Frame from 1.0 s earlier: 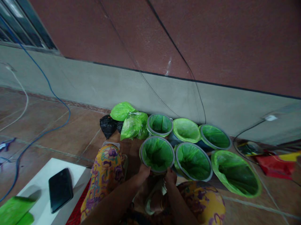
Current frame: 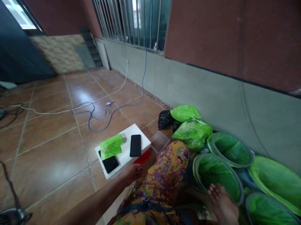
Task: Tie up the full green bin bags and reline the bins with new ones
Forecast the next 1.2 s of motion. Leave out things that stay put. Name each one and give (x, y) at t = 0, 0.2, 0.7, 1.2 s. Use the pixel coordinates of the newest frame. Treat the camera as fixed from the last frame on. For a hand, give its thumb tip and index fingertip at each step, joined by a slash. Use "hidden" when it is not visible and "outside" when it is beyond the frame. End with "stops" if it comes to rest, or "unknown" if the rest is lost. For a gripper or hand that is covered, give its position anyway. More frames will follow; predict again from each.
left hand: (143, 166)/(142, 166) (136, 165)/(136, 162) (129, 149)/(136, 151) (126, 146)/(134, 145)
right hand: (219, 190)/(217, 189) (212, 175)/(210, 174) (195, 187)/(197, 184) (187, 184)/(190, 183)

